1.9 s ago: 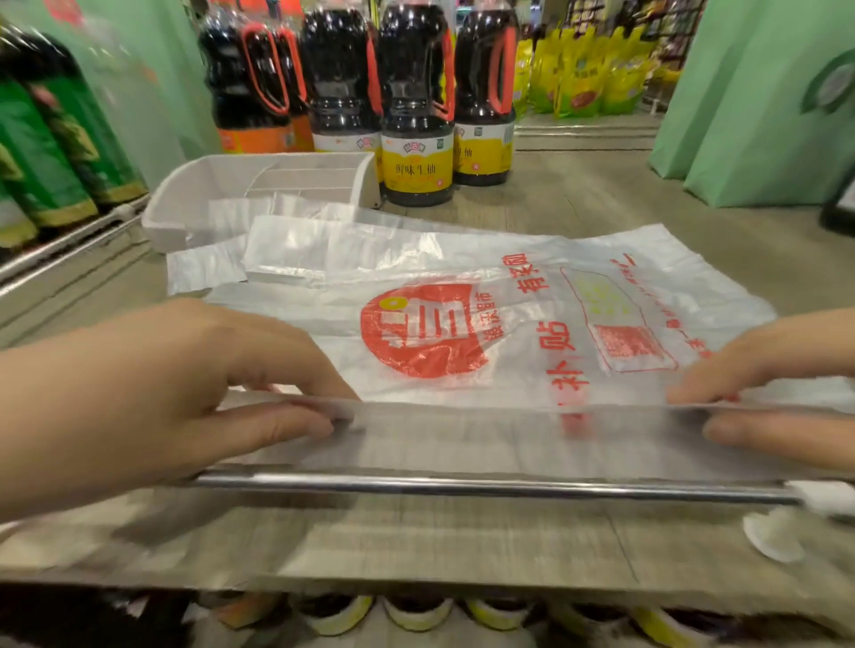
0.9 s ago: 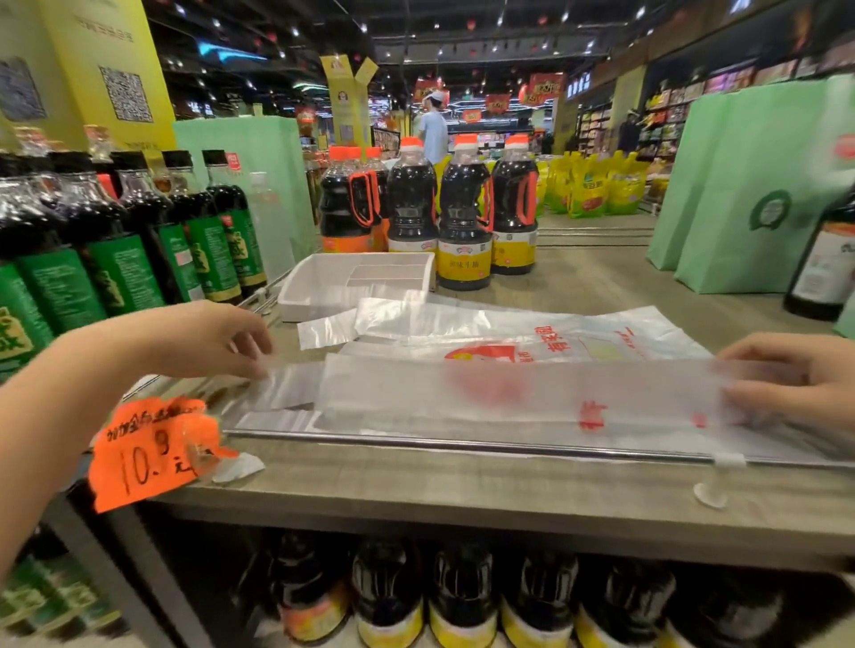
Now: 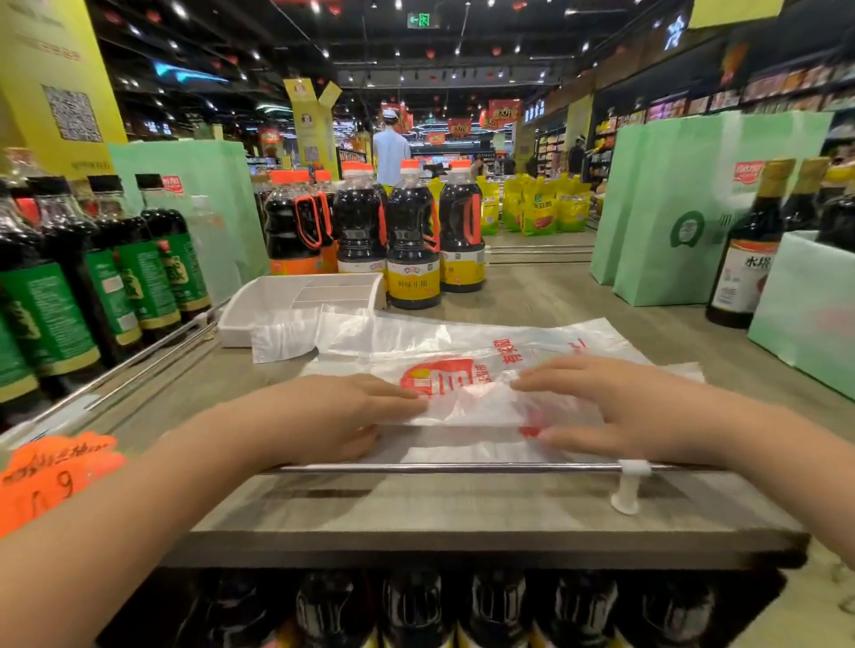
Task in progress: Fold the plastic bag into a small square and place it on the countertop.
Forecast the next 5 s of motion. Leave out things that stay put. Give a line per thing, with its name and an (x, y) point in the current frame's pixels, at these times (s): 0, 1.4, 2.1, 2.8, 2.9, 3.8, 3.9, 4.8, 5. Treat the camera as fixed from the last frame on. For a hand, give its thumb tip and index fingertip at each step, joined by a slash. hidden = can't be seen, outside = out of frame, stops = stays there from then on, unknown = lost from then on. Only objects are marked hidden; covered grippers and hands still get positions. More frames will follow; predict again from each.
translucent white plastic bag with red print: (474, 408) (470, 398) (466, 399) (469, 391) (467, 388) (468, 395) (470, 390) (462, 377) (468, 376)
left hand: (388, 425)/(439, 397) (382, 390)/(396, 362) (353, 437)/(347, 383) (380, 410)/(424, 382) (375, 404)/(419, 375) (375, 398)/(406, 393) (372, 388)/(397, 391) (405, 396)/(426, 373) (365, 391)/(405, 370)
right hand: (540, 438)/(509, 392) (563, 389)/(544, 370) unknown

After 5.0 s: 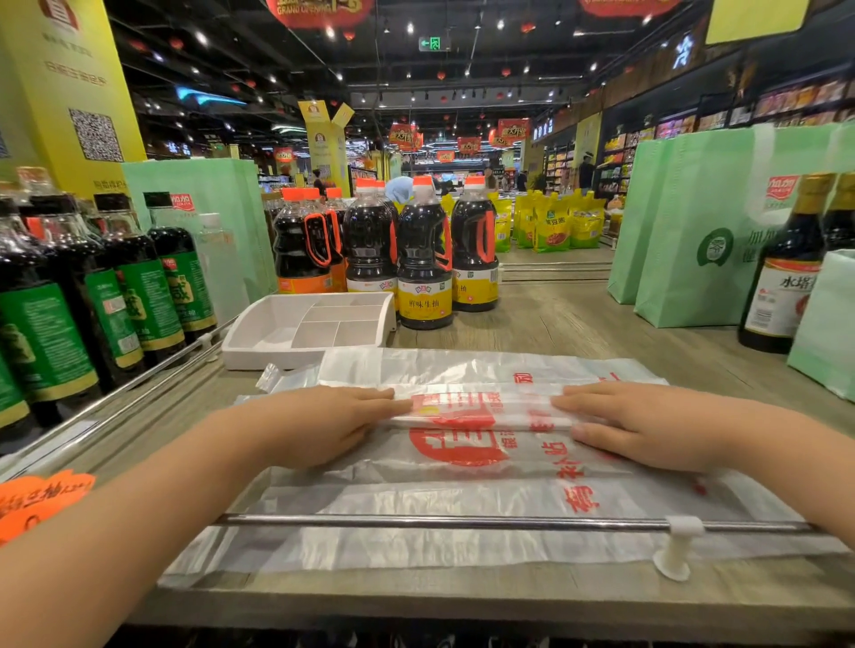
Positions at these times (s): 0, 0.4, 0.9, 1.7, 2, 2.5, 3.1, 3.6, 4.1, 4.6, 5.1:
translucent white plastic bag with red print: (484, 406) (476, 404) (493, 404) (509, 403) (516, 392) (503, 394) (485, 399) (505, 374) (454, 303) (479, 379) (470, 355)
left hand: (371, 422)/(414, 398) (307, 409)/(336, 384) (335, 412)/(356, 392) (349, 422)/(368, 395) (376, 416)/(396, 378) (365, 375)/(401, 358) (356, 361)/(407, 332) (394, 376)/(382, 309) (375, 339)/(385, 291) (424, 403)/(455, 380) (433, 408)/(469, 392)
right hand: (578, 430)/(549, 398) (600, 435)/(581, 397) (525, 424)/(499, 388) (535, 398)/(527, 403) (532, 392)/(514, 388) (481, 417)/(490, 391) (475, 423)/(459, 382) (469, 362)/(477, 354) (459, 306)/(460, 297) (494, 390)/(479, 369) (494, 315)/(485, 318)

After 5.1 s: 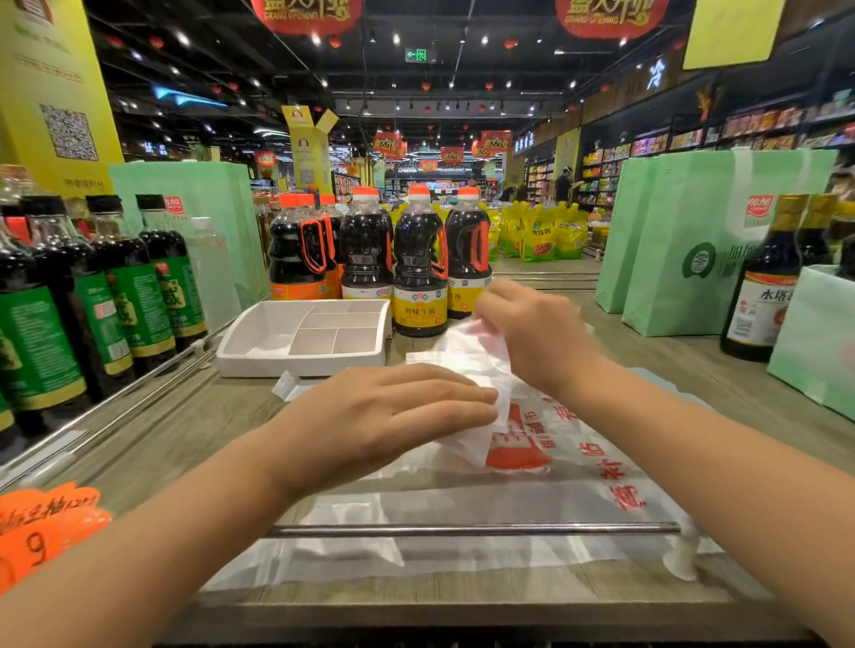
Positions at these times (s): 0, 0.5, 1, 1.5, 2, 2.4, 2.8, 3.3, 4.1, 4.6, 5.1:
translucent white plastic bag with red print: (478, 363) (482, 383) (479, 405) (490, 415) (483, 412) (492, 414) (492, 413) (493, 401) (478, 402) (468, 405) (461, 400)
left hand: (448, 416)/(483, 400) (464, 439)/(500, 406) (437, 482)/(472, 420) (454, 490)/(474, 439) (465, 472)/(471, 432) (450, 485)/(471, 443) (464, 442)/(482, 435) (471, 433)/(483, 420) (472, 419)/(454, 387) (461, 417)/(451, 394) (464, 430)/(456, 426)
right hand: (498, 323)/(489, 326) (522, 410)/(477, 391) (513, 421)/(486, 397) (497, 473)/(512, 451) (502, 479)/(494, 438) (509, 450)/(505, 448) (538, 457)/(493, 443) (500, 418)/(497, 426) (482, 420)/(493, 370) (480, 417)/(471, 384) (474, 437)/(461, 412)

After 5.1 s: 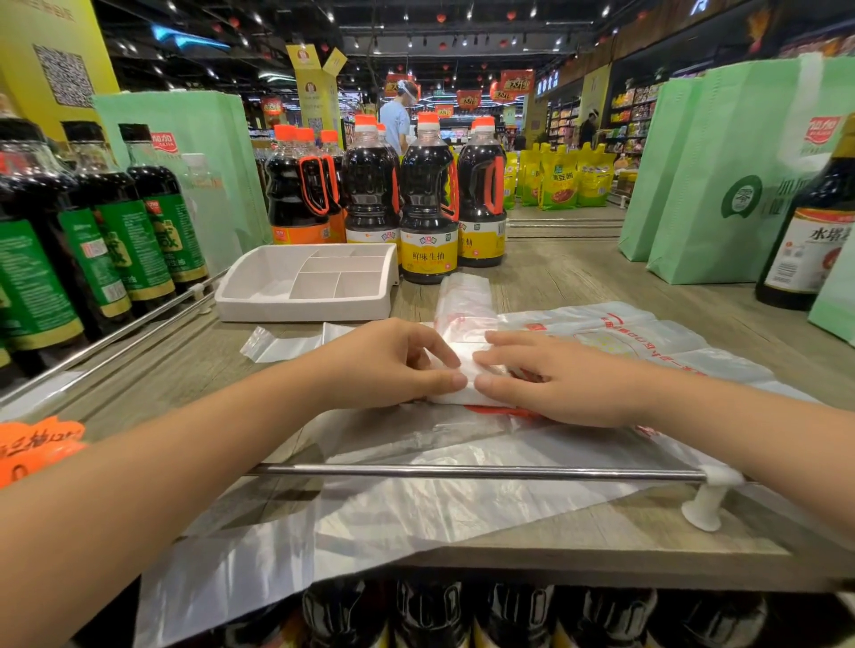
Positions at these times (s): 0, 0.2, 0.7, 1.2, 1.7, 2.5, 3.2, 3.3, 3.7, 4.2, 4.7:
left hand: (471, 373)/(462, 369) (461, 364)/(463, 365) (443, 369)/(458, 369) (418, 389)/(452, 353) (432, 372)/(461, 358) (445, 350)/(454, 355) (452, 346)/(440, 343) (449, 341)/(436, 334) (466, 365)/(459, 346) (434, 391)/(458, 343) (421, 362)/(453, 343)
right hand: (481, 380)/(468, 356) (482, 376)/(462, 353) (487, 384)/(467, 355) (483, 398)/(465, 353) (494, 384)/(470, 375) (493, 349)/(481, 355) (477, 347)/(511, 367) (475, 352)/(513, 374) (484, 367)/(517, 360) (480, 385)/(488, 358) (475, 390)/(479, 348)

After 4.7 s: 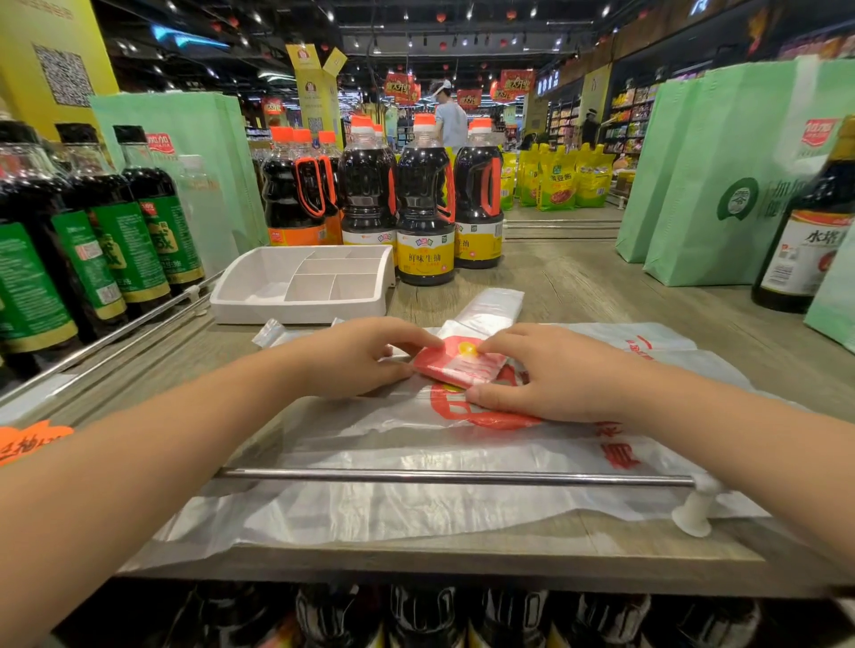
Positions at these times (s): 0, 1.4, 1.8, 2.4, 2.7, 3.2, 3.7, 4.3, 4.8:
translucent white plastic bag with red print: (468, 353) (475, 366) (478, 360) (485, 356) (490, 341) (483, 335) (476, 351) (473, 353) (481, 371)
left hand: (415, 365)/(447, 347) (431, 399)/(485, 347) (446, 379)/(471, 352) (451, 376)/(456, 376) (457, 356)/(470, 347) (461, 341)/(442, 375) (466, 360)/(457, 344) (468, 371)/(467, 343) (459, 405)/(471, 348)
right hand: (468, 395)/(473, 351) (516, 379)/(477, 366) (520, 376)/(489, 358) (522, 379)/(499, 366) (515, 350)/(499, 353) (506, 348)/(512, 311) (498, 364)/(501, 364) (491, 382)/(488, 366) (495, 398)/(476, 346)

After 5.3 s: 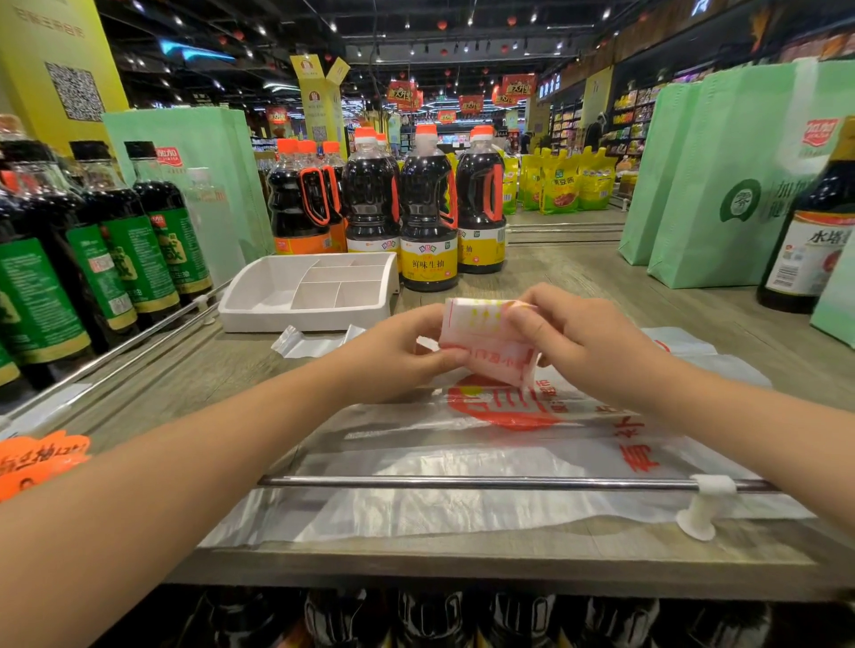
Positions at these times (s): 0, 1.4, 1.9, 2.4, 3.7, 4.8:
translucent white plastic bag with red print: (489, 342) (481, 383) (476, 388) (482, 387) (497, 395) (476, 395)
left hand: (469, 360)/(477, 333) (468, 361)/(455, 356) (460, 375)/(474, 345) (476, 394)/(476, 352) (479, 407)/(493, 358) (445, 387)/(455, 355)
right hand: (514, 311)/(517, 329) (498, 374)/(510, 354) (493, 384)/(482, 357) (496, 397)/(488, 352) (499, 386)/(488, 370) (505, 399)/(498, 365)

